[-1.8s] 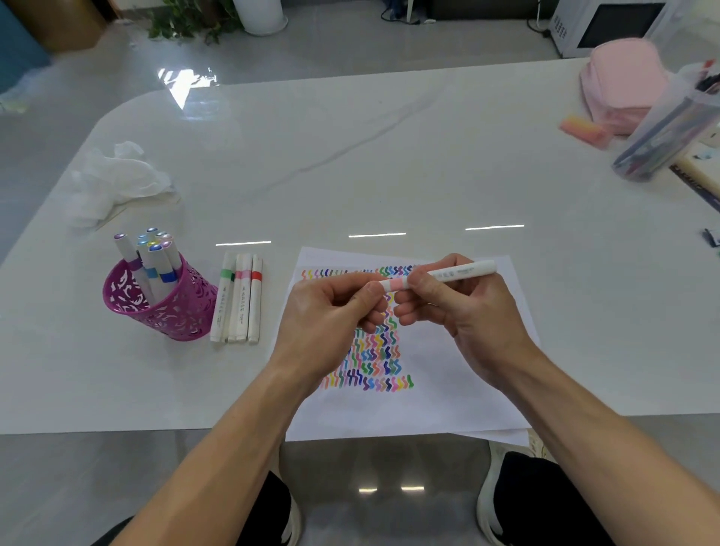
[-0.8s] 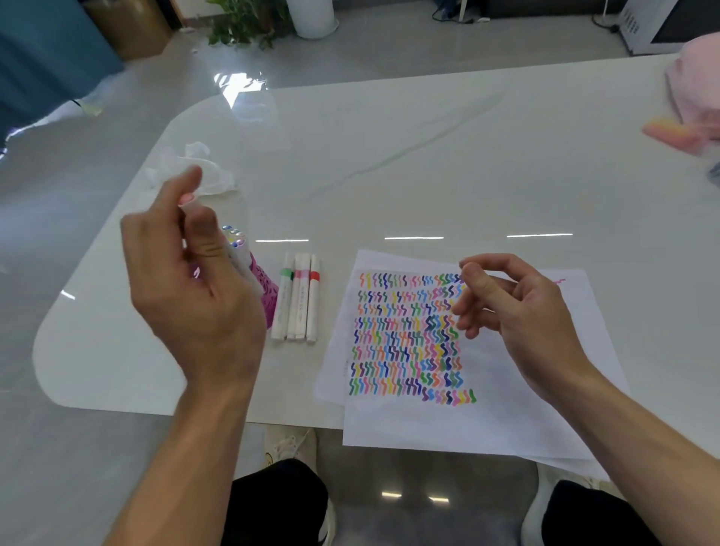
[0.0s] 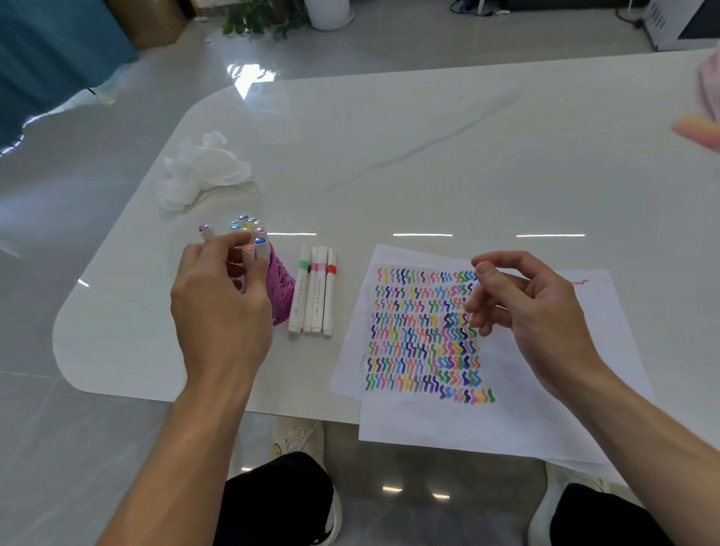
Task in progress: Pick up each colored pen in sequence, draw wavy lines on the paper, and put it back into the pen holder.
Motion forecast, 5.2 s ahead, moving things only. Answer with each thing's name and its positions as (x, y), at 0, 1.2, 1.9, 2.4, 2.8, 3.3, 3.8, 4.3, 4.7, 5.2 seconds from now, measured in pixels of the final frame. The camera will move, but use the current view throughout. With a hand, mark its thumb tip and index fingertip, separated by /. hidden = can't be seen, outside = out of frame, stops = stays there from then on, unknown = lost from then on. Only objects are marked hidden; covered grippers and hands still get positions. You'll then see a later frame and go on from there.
white marker with red band: (330, 293) (340, 279) (451, 280) (519, 318) (535, 332) (538, 333) (536, 287) (563, 302) (557, 303) (562, 308)
left hand: (257, 245)/(247, 233) (344, 288)/(328, 281) (461, 292)/(440, 219) (495, 310)/(502, 281) (494, 313)/(504, 330) (485, 303)/(495, 319) (467, 304)/(465, 301) (466, 310)/(465, 310) stops
right hand: (482, 267)/(471, 267) (507, 266)/(497, 265) (489, 280)/(476, 291) (510, 313)/(511, 329) (503, 329)/(511, 334) (503, 319)/(504, 332) (542, 292)/(527, 271) (528, 287)/(546, 293) (522, 289)/(543, 300) (522, 297)/(548, 309)

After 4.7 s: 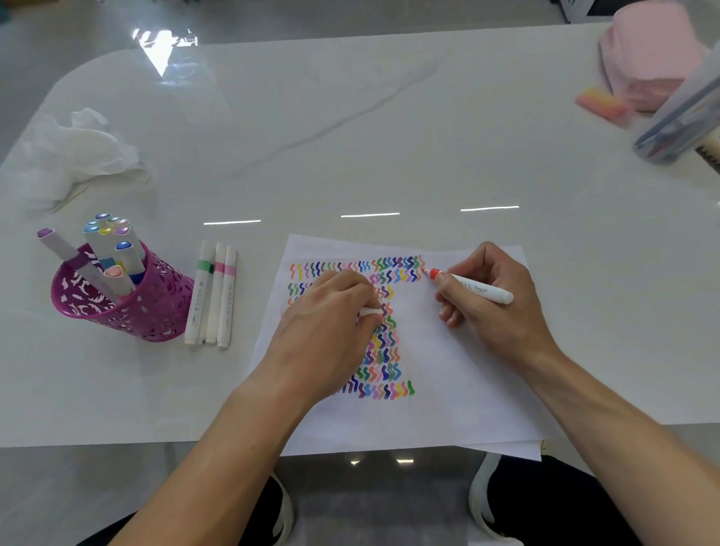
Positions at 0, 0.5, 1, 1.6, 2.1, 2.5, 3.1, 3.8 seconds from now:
white marker with red band: (469, 286) (474, 290) (497, 279) (480, 287) (465, 296) (443, 272) (441, 266) (235, 226)
left hand: (380, 305)/(380, 301) (378, 305)/(378, 301) (378, 307)/(379, 305) (390, 283)/(387, 276) (393, 296)/(402, 292) (388, 288)/(396, 300) (388, 279)/(393, 278) (223, 219)/(230, 183)
right hand: (437, 273)/(457, 283) (438, 281)/(463, 291) (463, 263)/(476, 271) (440, 279)/(448, 275) (425, 291)/(434, 293) (444, 253)/(422, 270) (441, 252)/(419, 265) (424, 259)/(419, 260)

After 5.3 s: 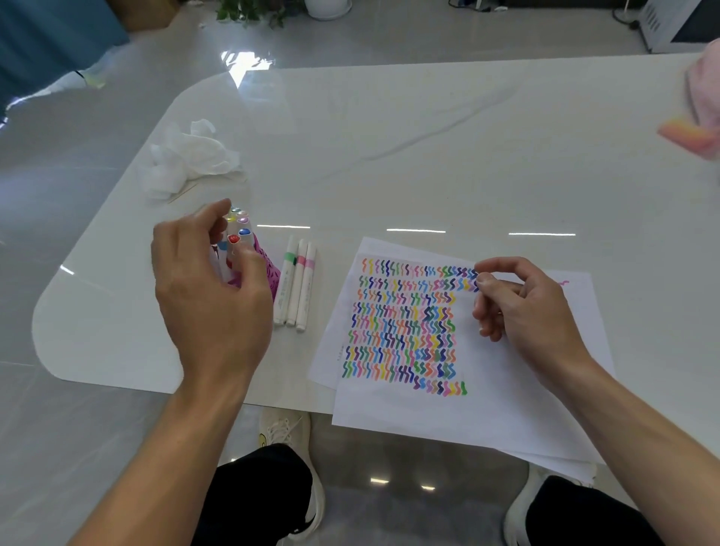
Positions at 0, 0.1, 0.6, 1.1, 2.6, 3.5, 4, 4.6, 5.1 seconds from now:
white marker with light pink band: (306, 286) (306, 286) (306, 286) (327, 285) (523, 321) (512, 326) (525, 317) (542, 307) (512, 312)
left hand: (238, 242)/(224, 205) (261, 248)/(262, 213) (323, 288)/(316, 266) (330, 287)/(311, 288) (473, 301)/(471, 313) (465, 299)/(468, 324) (451, 283)/(458, 301) (428, 311)/(432, 314) (429, 317)/(433, 323)
right hand: (482, 274)/(474, 271) (484, 275)/(475, 271) (486, 276)/(479, 273) (491, 277)/(485, 273) (484, 317)/(482, 327) (466, 317)/(496, 336) (482, 307)/(502, 320) (499, 279)/(483, 304) (474, 299)/(498, 309)

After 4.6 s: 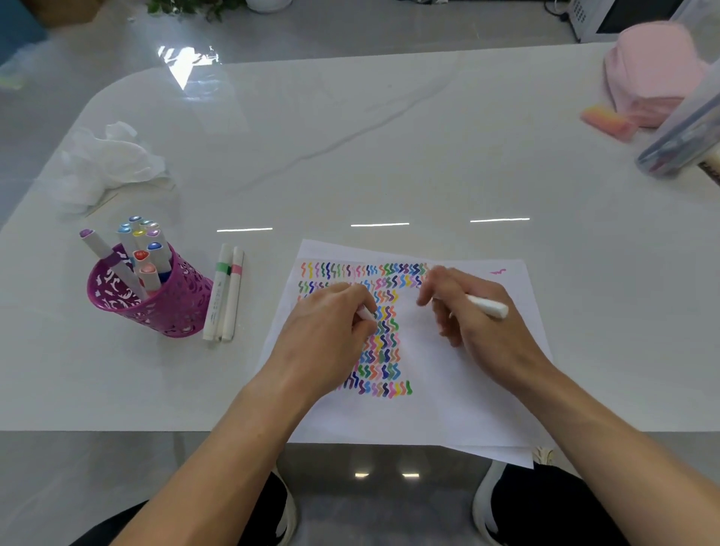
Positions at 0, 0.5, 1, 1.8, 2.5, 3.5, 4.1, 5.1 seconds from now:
white marker with light pink band: (467, 302) (446, 307) (445, 309) (471, 284) (464, 274) (437, 285) (365, 244) (44, 254)
left hand: (368, 312)/(373, 315) (371, 318)/(375, 324) (373, 319)/(375, 320) (366, 304)/(372, 309) (376, 284)/(392, 274) (389, 294)/(401, 293) (325, 235)/(331, 242) outside
right hand: (431, 275)/(420, 301) (414, 295)/(438, 303) (413, 299)/(436, 306) (436, 275)/(441, 268) (442, 272)/(444, 275) (424, 287)/(413, 285) (410, 269)/(403, 269) (408, 270)/(403, 280)

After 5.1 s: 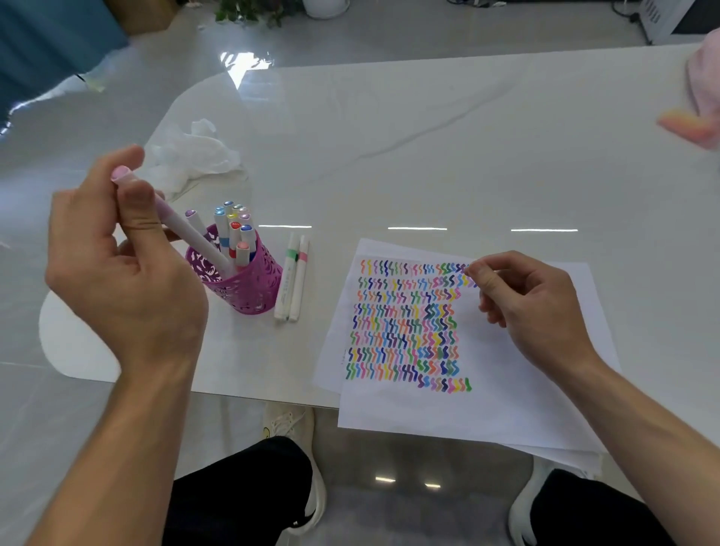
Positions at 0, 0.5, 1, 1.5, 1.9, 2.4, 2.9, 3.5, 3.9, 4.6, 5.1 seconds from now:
white marker with light pink band: (178, 225) (223, 236) (228, 248) stops
white marker with light green band: (287, 276) (287, 276) (287, 276) (290, 264) (293, 255) (320, 273) (329, 292) (407, 302) (471, 308) (522, 322) (515, 325)
white marker with hot pink band: (299, 278) (299, 278) (299, 278) (299, 278) (299, 278) (339, 277) (352, 279) stops
white marker with dark green band: hidden hidden hidden hidden (301, 259) (330, 271) (342, 278) stops
left hand: (103, 182)/(119, 157) (226, 225)/(223, 223) (209, 226)/(217, 196) (310, 249)/(311, 241) (295, 274)/(290, 284) (322, 272)/(306, 289) (328, 271)/(314, 303) (399, 270)/(396, 298) (459, 284)/(464, 302) (490, 298)/(478, 328) (480, 299)/(484, 321)
right hand: (474, 265)/(469, 275) (475, 264)/(468, 272) (471, 264)/(467, 273) (473, 268)/(469, 278) (469, 275)/(466, 286) (472, 276)/(467, 285) (472, 276)/(468, 285) (460, 285)/(458, 292) (466, 286)/(459, 286) (482, 318)/(494, 321) (479, 318)/(510, 334)

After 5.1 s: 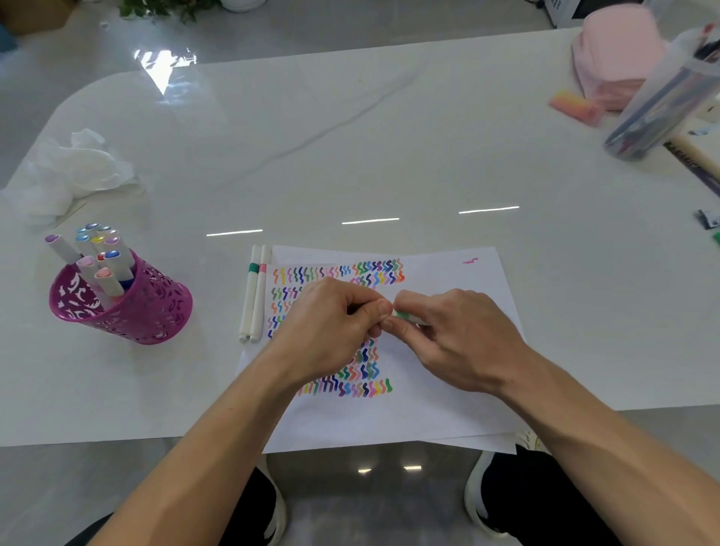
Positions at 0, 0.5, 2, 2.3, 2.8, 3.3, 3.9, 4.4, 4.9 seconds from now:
white marker with light green band: (416, 321) (410, 326) (405, 308) (415, 298) (423, 296) (416, 298) (421, 301) (437, 288) (436, 266)
left hand: (385, 297)/(391, 319) (374, 301)/(382, 320) (350, 277)/(346, 314) (345, 291)/(342, 301) (343, 295)/(343, 300) (345, 296)/(344, 300) (348, 297)/(342, 302) (346, 298)/(341, 302) (350, 280)/(352, 269)
right hand: (385, 317)/(417, 328) (371, 322)/(410, 334) (383, 302)/(396, 300) (417, 273)/(392, 269) (395, 283)/(407, 280) (391, 283)/(410, 291) (392, 289)/(415, 296) (411, 263)/(419, 280) (398, 258)/(403, 256)

